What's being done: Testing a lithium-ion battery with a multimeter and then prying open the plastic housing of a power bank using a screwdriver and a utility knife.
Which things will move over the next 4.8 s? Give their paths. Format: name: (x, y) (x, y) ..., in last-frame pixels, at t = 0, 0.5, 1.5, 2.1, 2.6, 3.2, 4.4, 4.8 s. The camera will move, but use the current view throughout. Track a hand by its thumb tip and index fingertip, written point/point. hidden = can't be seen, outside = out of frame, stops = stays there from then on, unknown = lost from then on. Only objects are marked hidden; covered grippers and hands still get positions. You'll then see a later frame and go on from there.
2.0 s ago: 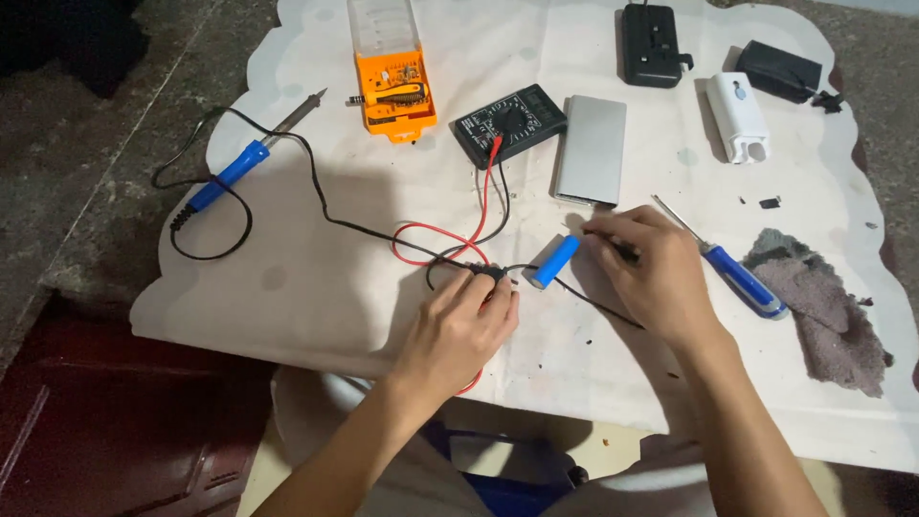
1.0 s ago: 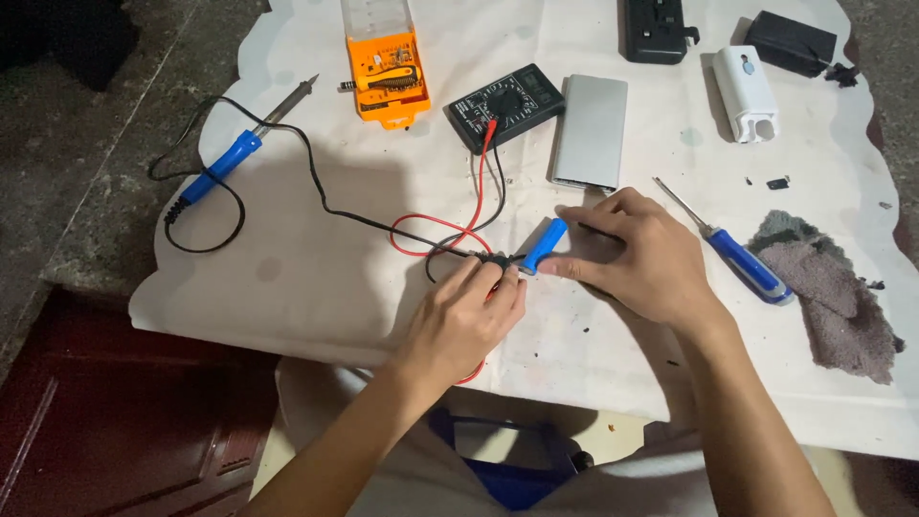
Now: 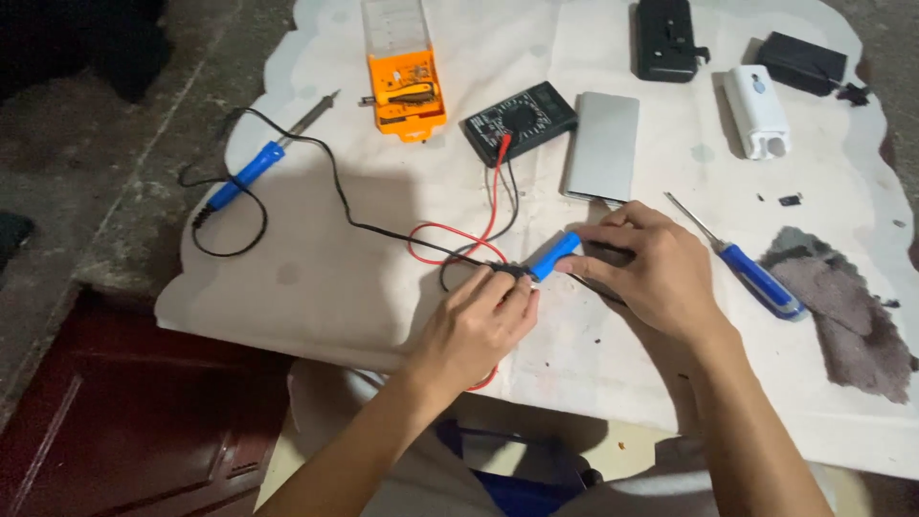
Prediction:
left hand: (539, 291)/(533, 287) (528, 292)/(522, 289) (519, 289)/(524, 290) (517, 291)/(525, 290) (524, 293)/(523, 289) stops
right hand: (558, 267)/(582, 235) (580, 244)/(590, 252) (576, 249)/(571, 246) (576, 253)/(576, 247) (576, 252)/(574, 246) (575, 251)/(568, 242) (577, 251)/(573, 246) (573, 253)/(571, 236)

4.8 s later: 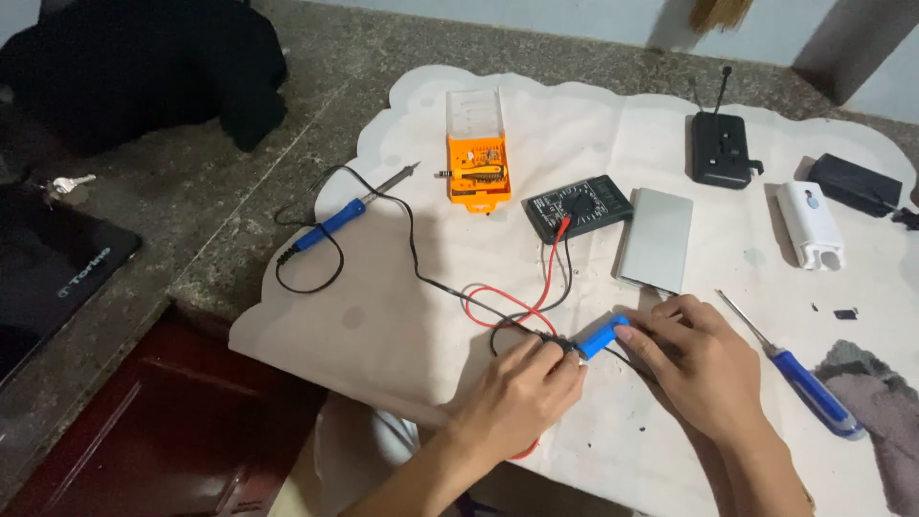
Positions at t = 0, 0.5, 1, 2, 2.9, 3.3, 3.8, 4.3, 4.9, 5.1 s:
blue cylindrical battery: (602, 337) (590, 330) (575, 294) (719, 263) (735, 268) stops
black multimeter probe: hidden hidden hidden (594, 276) (594, 276) (594, 276) (618, 279) (520, 229) (454, 222) (462, 231)
red multimeter probe: hidden (497, 304) hidden hidden hidden (406, 203) stops
white and black power bank: hidden hidden hidden hidden outside outside outside outside outside (767, 343)
left hand: (582, 363)/(575, 360) (507, 294)/(500, 283) (454, 246)/(440, 243) (487, 241)/(480, 217) (460, 192)/(437, 193) (497, 203)/(484, 187) (711, 412)/(669, 317) (534, 296)/(507, 244) (455, 259)/(442, 227) (473, 267)/(463, 239)
right hand: (626, 333)/(624, 316) (596, 341)/(604, 313) (577, 303)/(594, 294) (701, 267)/(732, 267) outside outside outside outside outside (771, 395)/(809, 314)

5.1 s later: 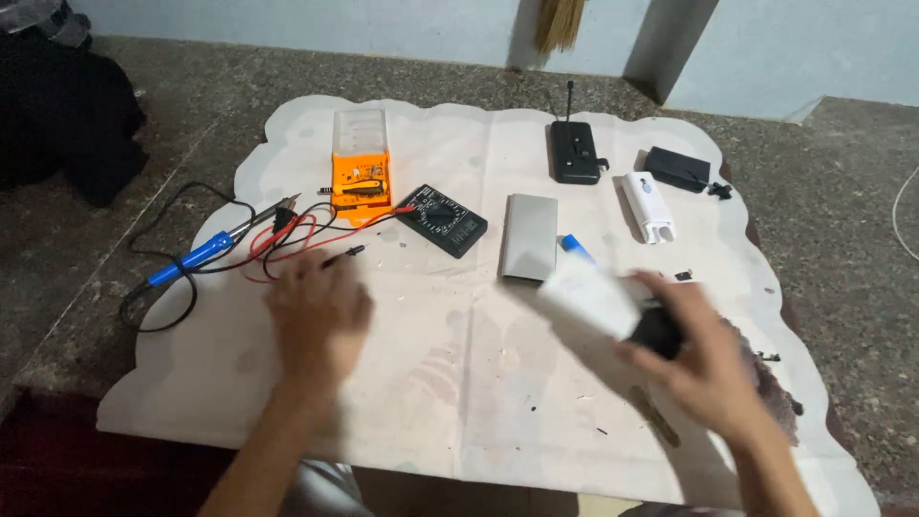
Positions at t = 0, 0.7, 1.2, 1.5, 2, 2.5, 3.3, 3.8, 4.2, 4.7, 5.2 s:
white and black power bank: (613, 309) (513, 343) (535, 339) (549, 344) (545, 365) (552, 394) (550, 411) (549, 386) (548, 392) (535, 392) (505, 374)
blue-handled screwdriver: (654, 324) (652, 322) (669, 315) (617, 348) (623, 405) (637, 419) (657, 388) (638, 389) (652, 390) (620, 372) (631, 409)
left hand: (363, 288)/(348, 263) (523, 378)/(483, 322) (556, 382)/(494, 330) (549, 381)/(494, 332) (536, 370)/(501, 310) (527, 373)/(533, 353) (552, 446)/(532, 384) (530, 399)/(526, 377) (500, 408)/(494, 350) (518, 403)/(514, 381) (484, 385)/(493, 371)
right hand: (623, 351)/(638, 278) (635, 321)/(651, 293) (653, 316)/(663, 303) (566, 365)/(581, 322) (570, 395)/(563, 364) (579, 415)/(574, 382) (623, 420)/(621, 376) (584, 401)/(581, 363) (592, 408)/(595, 369) (584, 374)/(583, 337) (633, 425)/(602, 376)

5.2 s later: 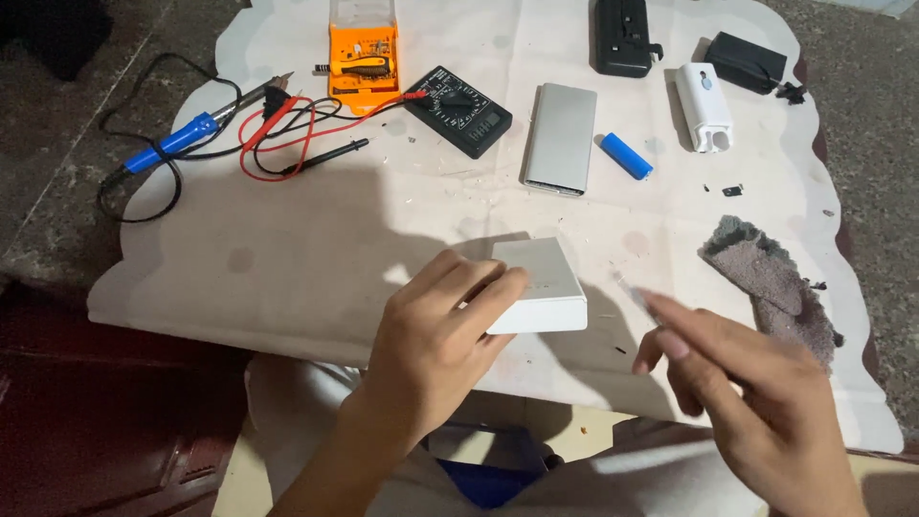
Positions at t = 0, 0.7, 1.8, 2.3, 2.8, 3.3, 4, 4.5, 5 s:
white and black power bank: (528, 287) (524, 290) (538, 225) (546, 221) stops
blue-handled screwdriver: (675, 333) (658, 370) (627, 332) (624, 334) (609, 305) (592, 315) (625, 338) (593, 293) (571, 327)
left hand: (502, 299)/(516, 282) (499, 311)/(518, 283) (566, 272)/(529, 148) (567, 272)/(542, 173) (577, 269)/(546, 171) (582, 262)/(544, 170) (577, 268)/(553, 174) (573, 265)/(551, 169) (581, 250)/(534, 166)
right hand: (675, 351)/(643, 295) (669, 383)/(617, 321) (635, 334)/(594, 282) (625, 335)/(591, 284) (619, 349)/(605, 274) (587, 338)/(601, 271) (625, 334)/(597, 277) (601, 348)/(595, 268) (573, 323)/(598, 260)

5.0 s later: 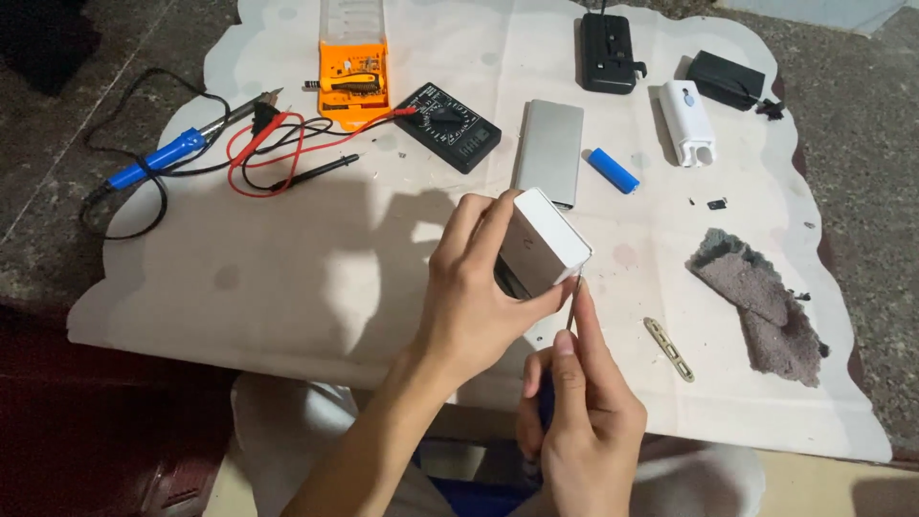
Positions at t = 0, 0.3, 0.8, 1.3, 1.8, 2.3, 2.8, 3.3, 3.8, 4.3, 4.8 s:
blue-handled screwdriver: (561, 352) (607, 353) (580, 321) (600, 314) (591, 304) (600, 307) (599, 303) (603, 312) (608, 332) (601, 303) (599, 307)
left hand: (570, 274)/(522, 191) (560, 292)/(538, 199) (560, 289)/(541, 196) (565, 291)/(543, 197) stops
right hand: (564, 348)/(587, 284) (604, 361)/(580, 293) (587, 379)/(584, 298) (629, 368)/(591, 287) (614, 368)/(594, 283) (617, 360)/(591, 282) (617, 357)/(595, 279) (620, 360)/(596, 279) (615, 362)/(596, 282) stops

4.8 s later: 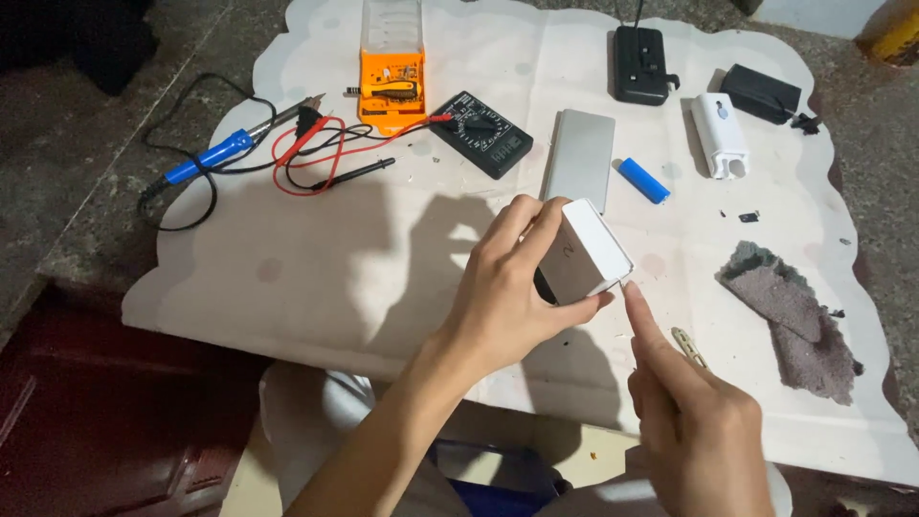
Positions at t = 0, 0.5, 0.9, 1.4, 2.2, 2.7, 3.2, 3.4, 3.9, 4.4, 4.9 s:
white and black power bank: (583, 254) (583, 247) (572, 243) (560, 243) (542, 237) (557, 234) (561, 238) (552, 238) (533, 224) stops
blue-handled screwdriver: (630, 313) (632, 304) (638, 342) (610, 333) (575, 327) (580, 304) (587, 312) (587, 314) (574, 326) (572, 344) (580, 368)
left hand: (602, 293)/(575, 205) (600, 286)/(572, 204) (595, 287)/(565, 192) (576, 288)/(567, 184) (554, 260)/(538, 178) (577, 258)/(556, 191) (583, 264)/(561, 198) (569, 256)/(560, 204) (544, 220)/(536, 183) (542, 219)/(537, 181) (550, 226)/(545, 191)
right hand: (643, 374)/(633, 292) (644, 357)/(637, 285) (637, 354)/(629, 288) (608, 341)/(591, 280) (575, 338)/(558, 283) (604, 353)/(580, 282) (595, 347)/(583, 275) (593, 329)/(567, 274) (574, 330)/(558, 281) (572, 349)/(562, 297) (574, 344)/(557, 301)

